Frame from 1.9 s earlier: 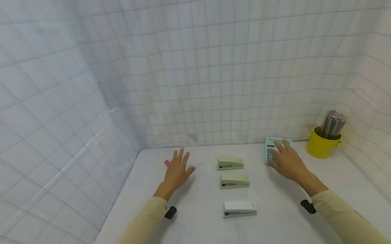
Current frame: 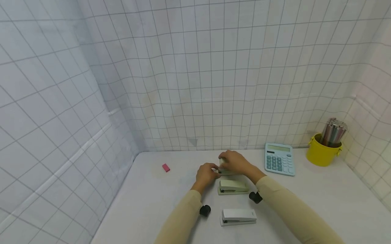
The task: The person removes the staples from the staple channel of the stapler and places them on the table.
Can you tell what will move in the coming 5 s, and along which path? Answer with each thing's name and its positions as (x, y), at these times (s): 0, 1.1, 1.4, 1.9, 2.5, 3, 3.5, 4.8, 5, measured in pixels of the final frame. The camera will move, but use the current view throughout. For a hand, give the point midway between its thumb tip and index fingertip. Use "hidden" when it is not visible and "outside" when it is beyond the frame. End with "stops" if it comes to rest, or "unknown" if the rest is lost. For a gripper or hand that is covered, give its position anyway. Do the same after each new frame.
pale green stapler: (225, 171) (235, 170) (238, 169) (236, 170) (229, 171) (228, 172) (226, 172) (225, 172) (252, 166)
right hand: (213, 162) (245, 154) (258, 164) (245, 161) (224, 168) (223, 170) (222, 172) (216, 168) (214, 167)

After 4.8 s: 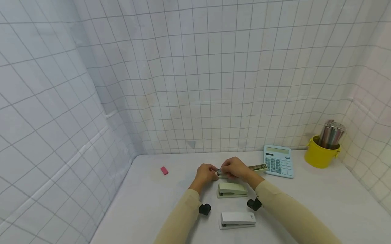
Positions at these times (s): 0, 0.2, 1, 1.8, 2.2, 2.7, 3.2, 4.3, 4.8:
pale green stapler: (224, 175) (251, 168) (231, 173) (235, 173) stops
pale green stapler: (232, 190) (232, 190) (232, 190) (232, 190) (232, 190) (232, 190) (232, 190) (222, 188) (228, 191)
silver staple strip: (221, 170) (219, 171) (227, 164) (260, 182) (261, 181) (261, 182) hidden (262, 182) (262, 182)
left hand: (211, 175) (211, 175) (211, 174) (211, 174) (211, 175) (209, 174) (209, 191) (214, 194) (215, 193)
right hand: (215, 170) (213, 170) (222, 163) (254, 180) (256, 182) (258, 183) (228, 182) (212, 188) (217, 181)

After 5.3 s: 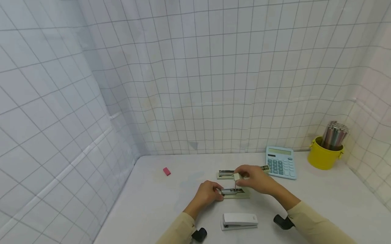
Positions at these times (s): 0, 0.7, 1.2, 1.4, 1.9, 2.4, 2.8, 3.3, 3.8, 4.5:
pale green stapler: (235, 192) (241, 192) (243, 192) (243, 192) (244, 192) (234, 194) (230, 195) (229, 195) (229, 194) (261, 188)
right hand: (228, 178) (246, 176) (263, 181) (267, 187) (260, 173) (226, 188) (224, 193) (223, 192) (223, 190) (221, 187)

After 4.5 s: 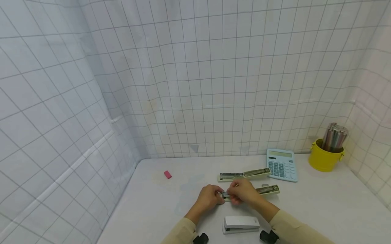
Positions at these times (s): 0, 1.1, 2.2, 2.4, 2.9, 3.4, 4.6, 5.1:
pale green stapler: (263, 191) (231, 197) (260, 191) (258, 192) (230, 197) (245, 196) stops
silver staple strip: (225, 195) (229, 194) (225, 194) (225, 193) (230, 190) (268, 207) (274, 207) (274, 207)
left hand: (218, 197) (218, 197) (218, 197) (218, 197) (219, 197) (218, 197) (217, 196) (216, 223)
right hand: (222, 190) (227, 194) (220, 190) (219, 190) (225, 188) (260, 206) (270, 209) (245, 209)

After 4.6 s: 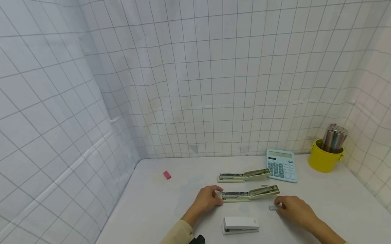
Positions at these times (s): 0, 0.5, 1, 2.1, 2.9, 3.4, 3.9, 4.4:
white stapler: (240, 224) (240, 224) (227, 226) (229, 222) (244, 225) (249, 225) stops
left hand: (216, 196) (215, 223) (218, 229) stops
right hand: (269, 209) (244, 209) (222, 220) (219, 224) (250, 208) (268, 210) (279, 217) (279, 213)

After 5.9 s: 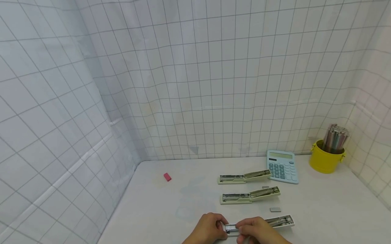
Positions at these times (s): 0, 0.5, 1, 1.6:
white stapler: (234, 232) (233, 232) (271, 224) (271, 224)
right hand: (231, 229) (230, 228) (223, 225) (222, 226)

